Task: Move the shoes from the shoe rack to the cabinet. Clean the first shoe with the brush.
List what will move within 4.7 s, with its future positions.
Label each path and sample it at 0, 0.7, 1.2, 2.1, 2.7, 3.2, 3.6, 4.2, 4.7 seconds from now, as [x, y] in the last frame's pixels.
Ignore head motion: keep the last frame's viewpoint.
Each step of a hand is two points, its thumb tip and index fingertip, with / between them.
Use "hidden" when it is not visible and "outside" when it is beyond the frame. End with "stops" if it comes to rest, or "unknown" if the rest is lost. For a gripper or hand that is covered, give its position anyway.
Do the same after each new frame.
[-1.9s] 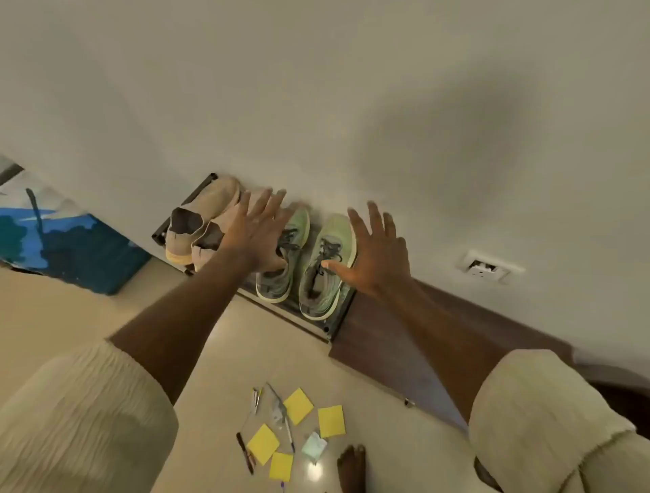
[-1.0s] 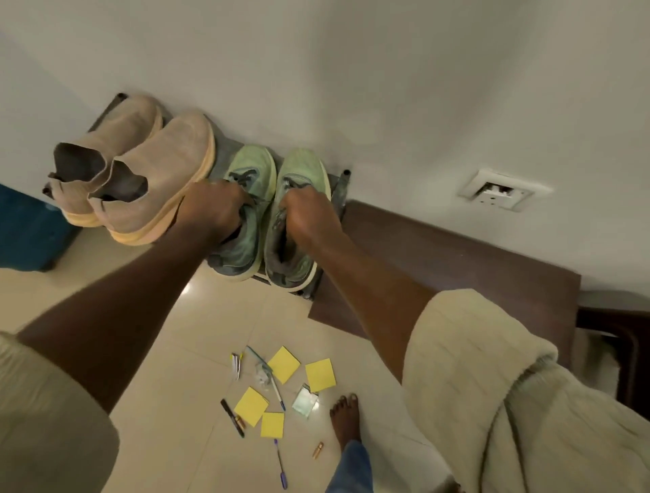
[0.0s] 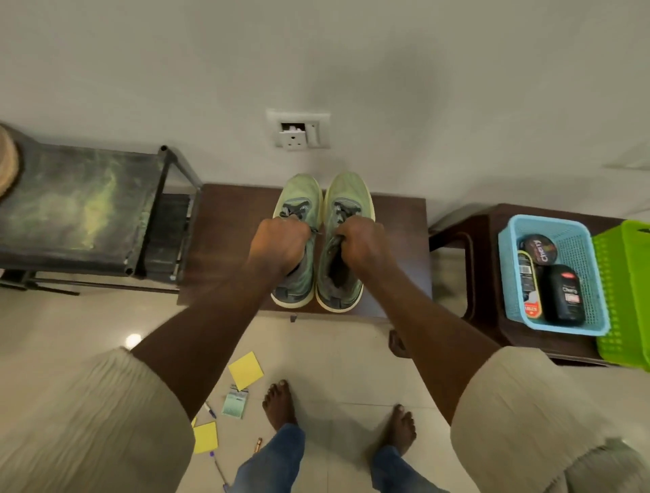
green lace-up sneaker: [297, 240] [357, 263] [361, 283] stops
green lace-up sneaker: [344, 241] [393, 270] [406, 289] [406, 289] [394, 274] [393, 262] [395, 291] [386, 407] [391, 488]
yellow shoe brush: [529, 285] [529, 285] [537, 285] [553, 287] [460, 317] [449, 326] [442, 337] [416, 403] [429, 439]
left hand: [296, 234]/[301, 233] [356, 248]/[357, 243] [411, 265]/[406, 251] [412, 308]/[386, 272] [412, 322]/[366, 299] [413, 296]/[367, 284] [406, 317]/[369, 299] [395, 426]/[373, 397] outside/[356, 474]
right hand: [348, 238]/[339, 236] [396, 257]/[385, 253] [501, 266]/[505, 258] [544, 296]/[568, 276] [446, 331]/[471, 300] [436, 339]/[460, 312] [431, 351]/[450, 324] [417, 425]/[419, 390] [432, 460]/[431, 426]

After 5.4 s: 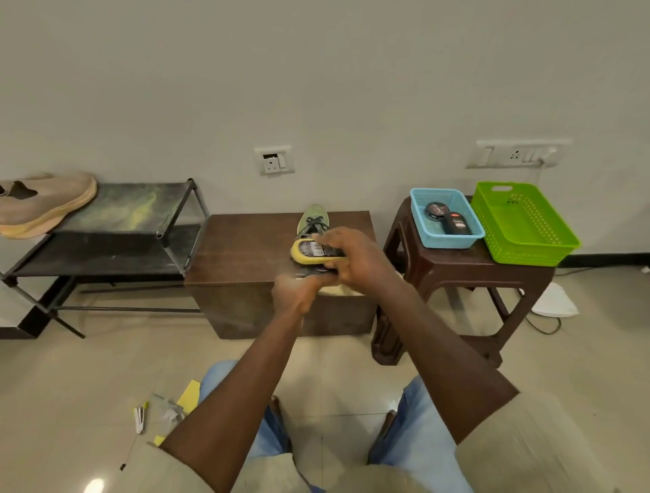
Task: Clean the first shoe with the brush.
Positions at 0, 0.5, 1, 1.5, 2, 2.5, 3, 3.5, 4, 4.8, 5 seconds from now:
green lace-up sneaker: [337, 278] [323, 256] [318, 253] [316, 251] [322, 261] [332, 264] [319, 260] [319, 256] [319, 260] [323, 266] [323, 271]
yellow shoe brush: [319, 252] [334, 239] [341, 241] [328, 237] [314, 241] [325, 237] [343, 247] [346, 245] [332, 251] [347, 253] [317, 257]
left hand: [339, 273]/[320, 269] [328, 267]/[305, 266] [323, 256]/[303, 266] [329, 256]/[305, 264] [333, 259]/[316, 264] [340, 266]/[308, 273] [328, 262]/[302, 271] [325, 260]/[297, 267] [330, 263]/[302, 269] [328, 271]/[292, 274] [331, 268]/[307, 276]
right hand: [326, 263]/[316, 235] [339, 251]/[332, 227] [345, 252]/[342, 232] [332, 248]/[328, 229] [320, 253]/[315, 235] [329, 249]/[323, 232] [347, 256]/[345, 242] [350, 256]/[346, 241] [336, 262]/[333, 246] [351, 263]/[347, 249] [326, 268]/[320, 255]

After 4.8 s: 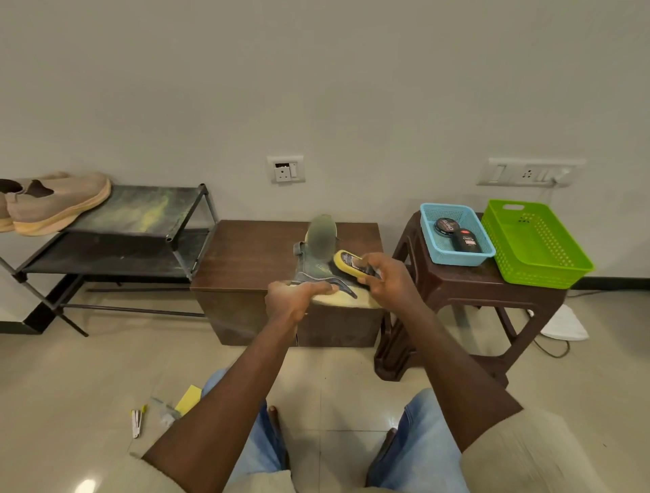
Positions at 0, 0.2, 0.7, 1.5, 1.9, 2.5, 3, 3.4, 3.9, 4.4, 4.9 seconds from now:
green lace-up sneaker: [331, 278] [331, 284] [345, 290] [336, 272] [335, 262] [342, 260] [348, 247] [340, 245] [346, 253] [352, 254] [364, 273]
yellow shoe brush: [355, 266] [326, 270] [330, 259] [346, 268] [348, 273] [352, 235] [360, 226] [348, 248] [356, 260] [366, 245] [374, 252]
left hand: [336, 283]/[299, 285] [340, 282]/[314, 288] [347, 293]/[321, 292] [335, 296]/[314, 276] [346, 289]/[324, 269] [347, 300]/[336, 259] [339, 292]/[336, 253] [334, 278]/[326, 246] [336, 288]/[331, 254] [349, 293]/[345, 259] [354, 315]/[353, 268]
right hand: [359, 277]/[356, 262] [334, 281]/[329, 268] [339, 270]/[332, 257] [356, 282]/[347, 267] [353, 289]/[349, 266] [347, 233]/[358, 233] [347, 226]/[366, 224] [331, 253]/[350, 252] [344, 265]/[359, 259] [354, 245]/[374, 245] [365, 246]/[384, 247]

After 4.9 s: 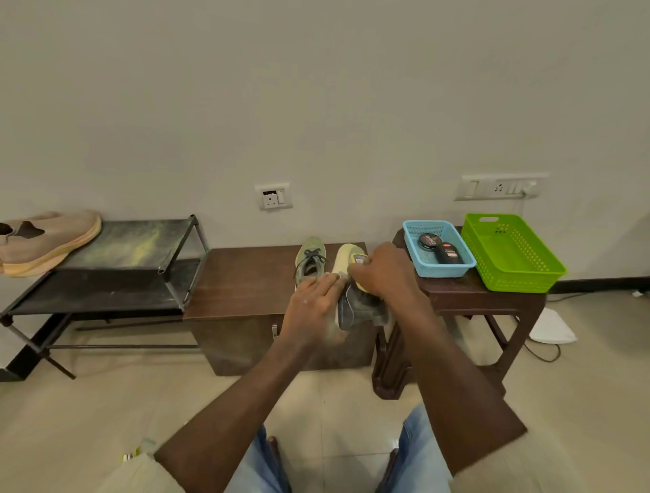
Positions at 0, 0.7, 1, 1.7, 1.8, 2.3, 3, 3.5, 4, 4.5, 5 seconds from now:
green lace-up sneaker: [353, 291] [351, 289] [357, 287] [338, 284] [349, 283] [343, 274] [349, 297] [347, 300] [348, 317] [337, 281] [332, 291]
yellow shoe brush: [361, 269] [350, 265] [365, 264] [343, 277] [337, 305] [342, 285] [372, 270] [362, 256] [366, 259] [366, 298] [372, 278]
left hand: [346, 332]/[342, 286] [345, 326]/[338, 286] [350, 326]/[342, 282] [340, 310]/[333, 289] [335, 297]/[332, 285] [343, 303]/[337, 291] [347, 333]/[334, 285] [360, 324]/[322, 287] [325, 295]/[327, 291] [305, 276]/[311, 284] [300, 288]/[309, 287]
right hand: [352, 264]/[369, 265] [340, 268]/[356, 269] [357, 260]/[372, 265] [329, 280]/[345, 275] [324, 309]/[335, 295] [330, 288]/[344, 276] [365, 293]/[373, 270] [363, 278]/[370, 251] [348, 281]/[362, 261] [358, 281]/[377, 272] [362, 270]/[377, 265]

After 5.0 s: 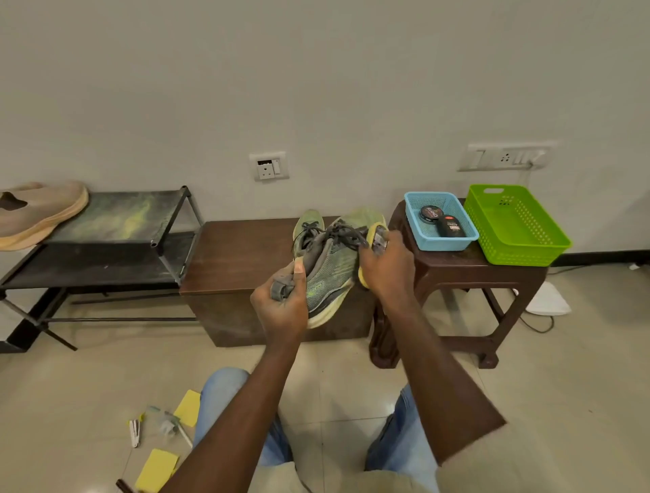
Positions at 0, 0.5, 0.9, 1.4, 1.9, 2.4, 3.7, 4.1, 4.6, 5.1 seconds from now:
green lace-up sneaker: [331, 265] [337, 262] [341, 265] [341, 262] [340, 262] [342, 270] [350, 271] stops
yellow shoe brush: [373, 251] [379, 247] [373, 264] [374, 255] [368, 266] [371, 278] [382, 268] [386, 270] [386, 273] [380, 297]
left hand: [298, 262]/[308, 261] [300, 260]/[308, 256] [306, 262]/[307, 255] [303, 261]/[307, 254] [303, 261]/[307, 257] [304, 267]/[309, 264] [317, 275]/[324, 269] [322, 275]/[326, 271] [315, 278]/[323, 277] [318, 280]/[328, 280]
right hand: [363, 243]/[378, 238] [367, 235]/[381, 226] [360, 251]/[372, 243] [362, 256]/[372, 244] [355, 264]/[364, 251] [359, 274]/[372, 264] [375, 261]/[391, 256] [375, 265]/[391, 261] [378, 266]/[388, 263] [371, 284]/[380, 278]

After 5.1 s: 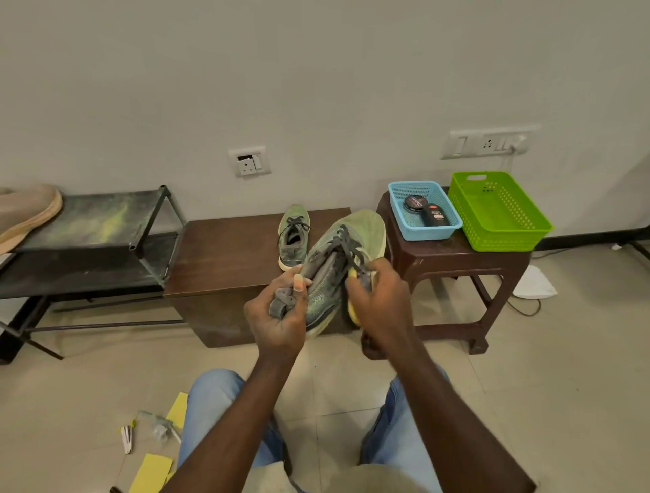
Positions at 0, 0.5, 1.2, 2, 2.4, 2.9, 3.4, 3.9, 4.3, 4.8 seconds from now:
green lace-up sneaker: [332, 268] [329, 277] [347, 279] [339, 312] [341, 316] [339, 310] [340, 299] [342, 300] [348, 310] [348, 312]
yellow shoe brush: [361, 290] [372, 269] [399, 231] [346, 280] [342, 284] [350, 272] [376, 253] [374, 255] [370, 268] [353, 276]
left hand: [295, 276]/[306, 276] [292, 283]/[305, 283] [314, 290]/[320, 291] [317, 307]/[319, 303] [319, 313]/[323, 305] [312, 306]/[315, 299] [308, 301]/[309, 300] [309, 304]/[311, 299] [316, 313]/[319, 305] [316, 300]/[318, 292]
right hand: [351, 278]/[360, 271] [362, 268]/[373, 260] [404, 237]/[406, 218] [365, 280]/[342, 273] [357, 287]/[336, 279] [362, 277]/[343, 270] [387, 258]/[373, 248] [385, 258]/[369, 251] [380, 266]/[360, 260] [372, 274]/[353, 268]

